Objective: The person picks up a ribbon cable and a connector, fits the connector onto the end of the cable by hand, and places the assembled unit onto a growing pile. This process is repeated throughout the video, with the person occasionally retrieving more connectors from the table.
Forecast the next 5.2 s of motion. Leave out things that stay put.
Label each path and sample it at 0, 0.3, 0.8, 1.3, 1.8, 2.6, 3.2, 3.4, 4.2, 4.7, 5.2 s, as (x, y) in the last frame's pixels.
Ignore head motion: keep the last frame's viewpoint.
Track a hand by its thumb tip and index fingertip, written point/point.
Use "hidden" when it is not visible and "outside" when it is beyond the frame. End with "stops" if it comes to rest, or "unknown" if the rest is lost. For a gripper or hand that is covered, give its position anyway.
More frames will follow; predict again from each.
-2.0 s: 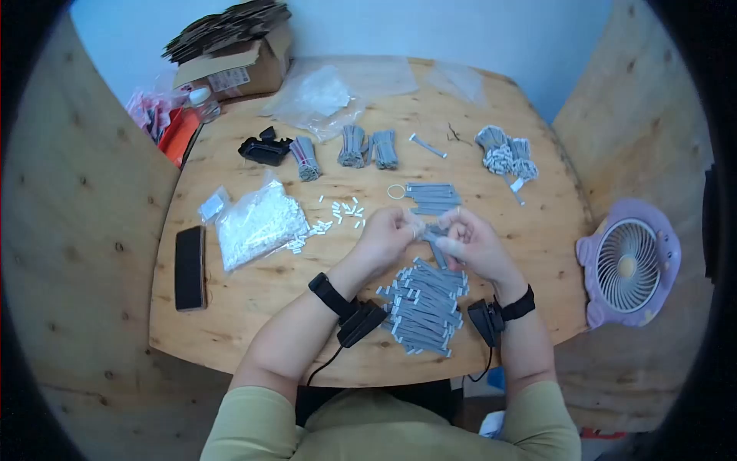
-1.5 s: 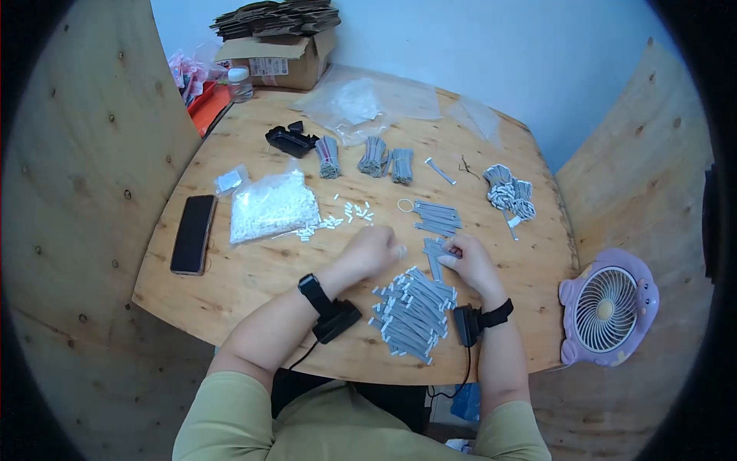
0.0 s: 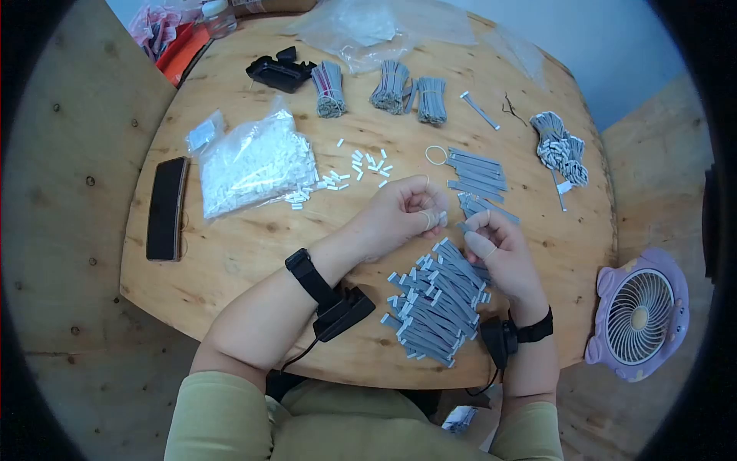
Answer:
small white connector: (443, 217) (452, 219) (454, 230) hidden hidden (461, 238) (461, 238) (459, 237) (459, 231) stops
left hand: (441, 218)/(446, 208) (445, 225)/(453, 212) (453, 233)/(459, 226) (455, 228)/(456, 230) (453, 223)/(457, 228) (453, 230)/(462, 230) (454, 234)/(462, 230) (454, 238)/(462, 231) (455, 235)/(460, 227) stops
right hand: (469, 236)/(468, 231) (468, 235)/(468, 232) (466, 235)/(465, 233) (470, 236)/(468, 236) (469, 234)/(466, 232) (470, 245)/(469, 244) (470, 245)/(471, 246) (470, 243)/(472, 246) (468, 240)/(466, 240) (465, 238)/(465, 239) (470, 234)/(470, 237)

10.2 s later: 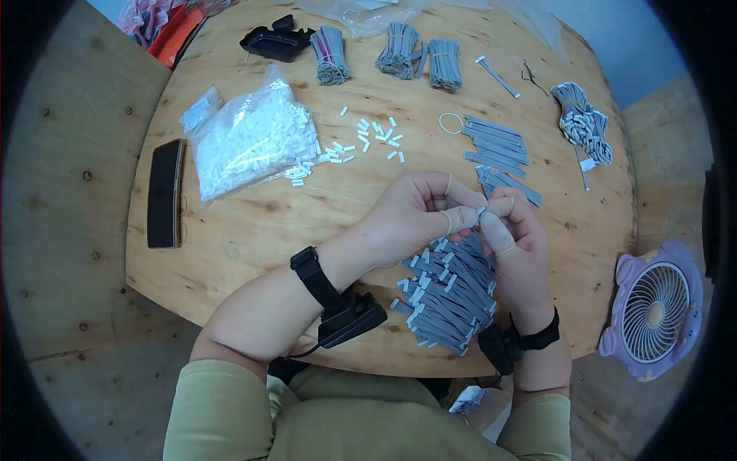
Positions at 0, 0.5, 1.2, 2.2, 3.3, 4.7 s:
grey ribbon cable: (485, 218) (484, 220) (496, 201) (504, 198) (484, 221) (484, 223)
left hand: (474, 214)/(481, 206) (474, 218)/(479, 210) (465, 204)/(459, 208) (395, 149)/(390, 143) (472, 218)/(473, 220) (469, 208)/(479, 200)
right hand: (485, 220)/(487, 221) (488, 220)/(488, 221) (532, 196)/(526, 199) (504, 210)/(505, 204) (486, 229)/(487, 225) (487, 229)/(488, 227)

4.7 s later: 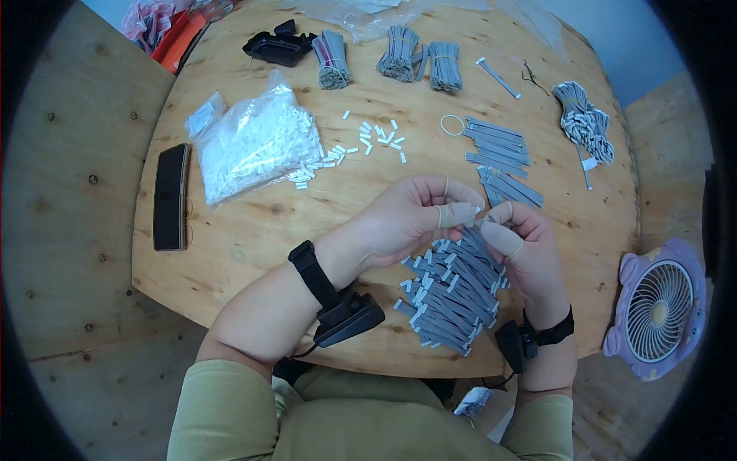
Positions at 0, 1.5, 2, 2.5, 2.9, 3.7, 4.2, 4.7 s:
left hand: (470, 209)/(479, 200) (471, 220)/(482, 210) (471, 218)/(482, 207) (472, 222)/(481, 213) (473, 224)/(482, 212) (469, 223)/(476, 211) (473, 217)/(484, 208) (476, 224)/(486, 212)

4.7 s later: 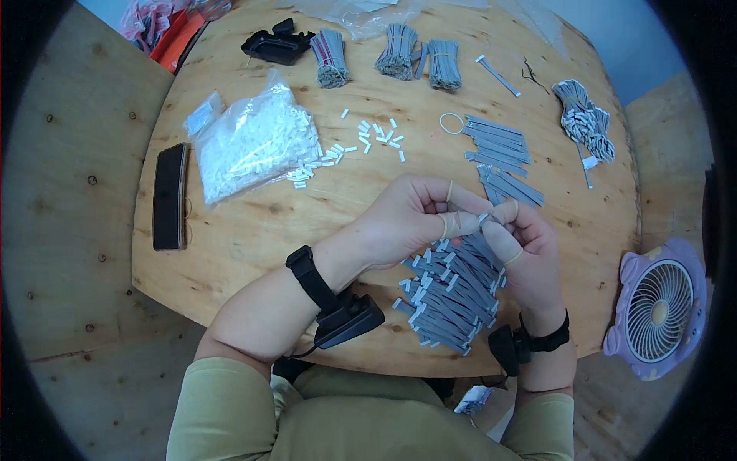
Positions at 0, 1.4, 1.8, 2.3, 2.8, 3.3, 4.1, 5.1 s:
small white connector: (483, 217) (476, 215) (468, 224) (468, 225) (469, 226) (471, 222) (476, 209) (483, 217)
left hand: (474, 224)/(485, 211) (472, 217)/(475, 209) (472, 211)/(473, 213) (471, 211)/(474, 211) (469, 211)/(472, 211) (471, 208)/(475, 210) (469, 206)/(477, 204) (475, 215)/(485, 212)

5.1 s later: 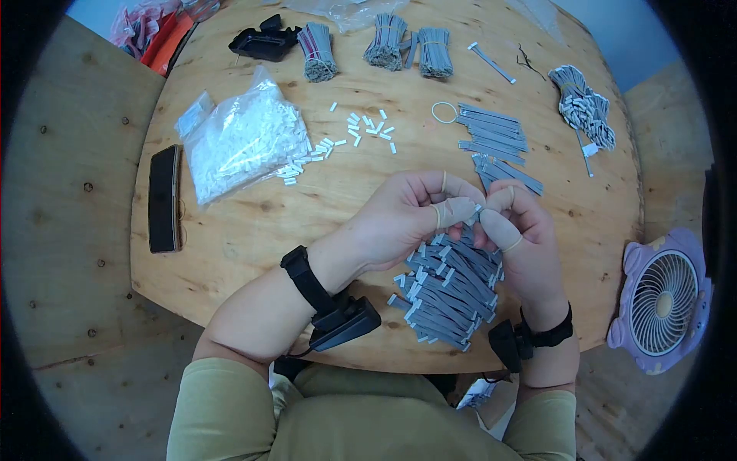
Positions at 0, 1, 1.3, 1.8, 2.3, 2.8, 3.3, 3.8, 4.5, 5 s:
grey ribbon cable: (481, 214) (482, 213) (482, 215) (485, 242) (485, 249) stops
grey ribbon cable: hidden hidden hidden hidden hidden (516, 183) (509, 187) (514, 234) (475, 273) (481, 274)
small white connector: hidden hidden hidden hidden hidden hidden hidden (444, 218) (467, 268) (469, 270)
left hand: (468, 207)/(479, 204) (470, 215)/(480, 198) (471, 214)/(478, 200) (468, 232)/(454, 230) (479, 268)/(486, 243) (400, 182)/(396, 173) (397, 155)/(382, 148) (441, 217)/(437, 218) (457, 272)/(461, 264) (461, 268)/(467, 263)
right hand: (487, 219)/(490, 222) (483, 212)/(483, 215) (486, 215)/(488, 218) (509, 206)/(508, 219) (510, 195)/(513, 185) (510, 193)/(515, 179) (508, 203)/(516, 195) (513, 255)/(514, 247) (484, 287)/(482, 278) (483, 286)/(481, 276)

